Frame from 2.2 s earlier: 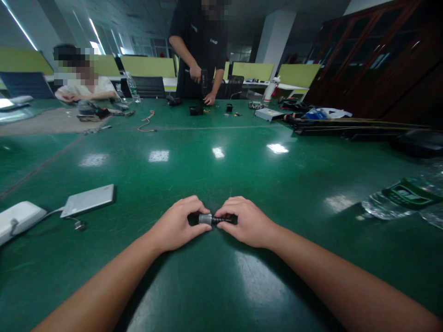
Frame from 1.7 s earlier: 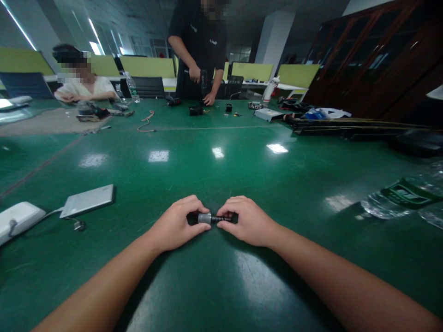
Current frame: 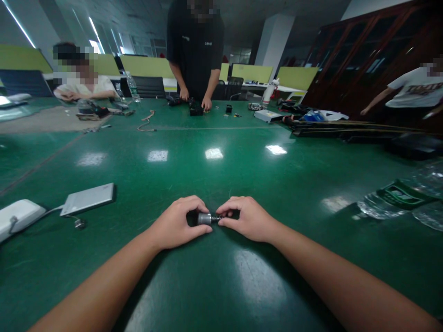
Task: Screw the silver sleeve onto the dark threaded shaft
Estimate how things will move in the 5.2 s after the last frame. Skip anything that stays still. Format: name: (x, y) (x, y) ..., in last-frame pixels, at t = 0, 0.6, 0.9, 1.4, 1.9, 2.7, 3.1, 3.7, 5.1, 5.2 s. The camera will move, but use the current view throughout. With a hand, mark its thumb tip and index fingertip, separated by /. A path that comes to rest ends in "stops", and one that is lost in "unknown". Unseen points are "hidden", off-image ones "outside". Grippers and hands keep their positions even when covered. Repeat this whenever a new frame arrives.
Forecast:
black coil spring: (227, 215) (222, 218) (222, 218) (222, 218) (223, 219) (225, 217) (229, 215) (236, 209) (222, 221) (222, 221)
right hand: (220, 223)/(214, 216) (214, 224)/(211, 220) (214, 221)/(211, 219) (214, 223)/(211, 220) (216, 224)/(213, 221) (222, 223)/(220, 220) (224, 222)/(222, 220) (230, 216)/(226, 213) (215, 228)/(211, 223) (215, 228)/(211, 223)

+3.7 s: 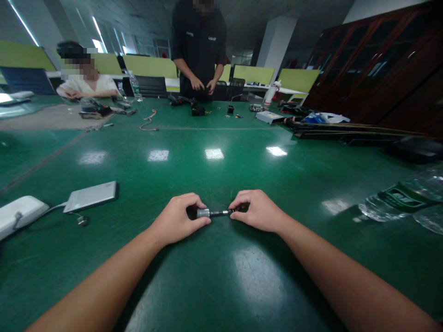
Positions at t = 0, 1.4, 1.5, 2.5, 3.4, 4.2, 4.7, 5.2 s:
black coil spring: (238, 208) (224, 220) (224, 220) (225, 220) (229, 216) (235, 209) (226, 216) (225, 219)
right hand: (232, 215)/(228, 212) (217, 226)/(213, 221) (217, 227)/(213, 222) (219, 225)/(218, 221) (224, 221)/(223, 219) (228, 215)/(225, 213) (221, 223)/(215, 218) (218, 224)/(213, 219)

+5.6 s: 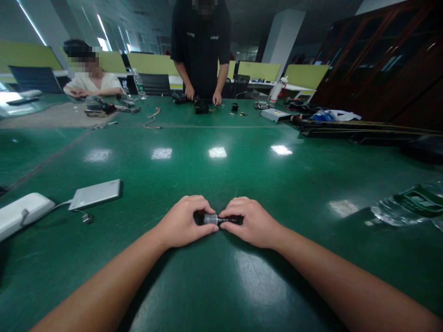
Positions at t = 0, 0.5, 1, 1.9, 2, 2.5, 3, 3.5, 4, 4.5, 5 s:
black coil spring: (230, 219) (231, 220) (232, 219) (236, 215) (238, 211) (241, 207) (232, 218) stops
left hand: (216, 229)/(215, 218) (216, 229)/(215, 218) (217, 228)/(215, 218) (214, 224)/(211, 217) (214, 222)/(210, 216) (212, 219)/(208, 214) (218, 229)/(218, 218) stops
right hand: (222, 225)/(218, 222) (222, 225)/(219, 222) (225, 225)/(221, 221) (231, 219)/(227, 218) (233, 216)/(229, 215) (236, 212)/(232, 210) (225, 224)/(219, 218) (223, 225)/(218, 220) (223, 226)/(220, 222) stops

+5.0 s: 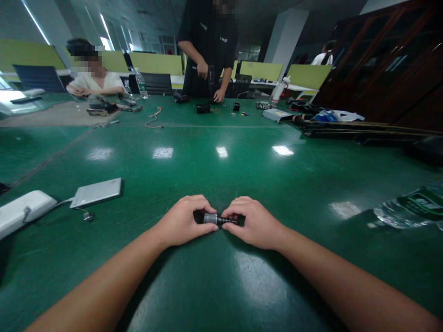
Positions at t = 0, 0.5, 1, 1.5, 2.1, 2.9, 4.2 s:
black coil spring: (230, 220) (231, 221) (231, 219) (235, 216) (244, 207) (229, 213) (230, 217)
left hand: (216, 229)/(215, 218) (215, 228)/(216, 217) (216, 226)/(215, 217) (215, 224)/(214, 216) (213, 216)/(211, 212) (217, 220)/(217, 213) (216, 223)/(214, 215)
right hand: (224, 226)/(222, 223) (225, 227)/(224, 223) (226, 225)/(225, 222) (228, 222)/(228, 220) (238, 213)/(237, 210) (219, 219)/(218, 216) (225, 225)/(223, 219)

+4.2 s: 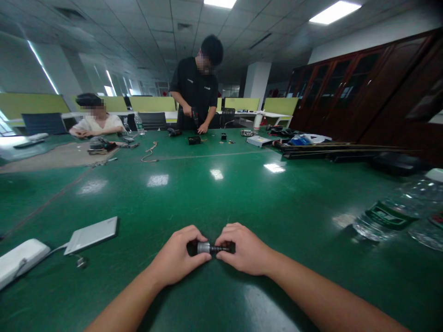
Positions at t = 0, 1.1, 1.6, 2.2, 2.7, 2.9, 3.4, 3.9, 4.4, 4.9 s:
black coil spring: (222, 248) (226, 247) (236, 233) (224, 247) (222, 250) stops
right hand: (218, 256)/(216, 251) (221, 255)/(220, 251) (230, 239)/(229, 238) (219, 256)/(216, 249) (216, 257)/(211, 252) (215, 259)/(210, 252) (216, 258)/(211, 253) (218, 262)/(215, 254) (219, 260)/(217, 253) (220, 258)/(218, 254)

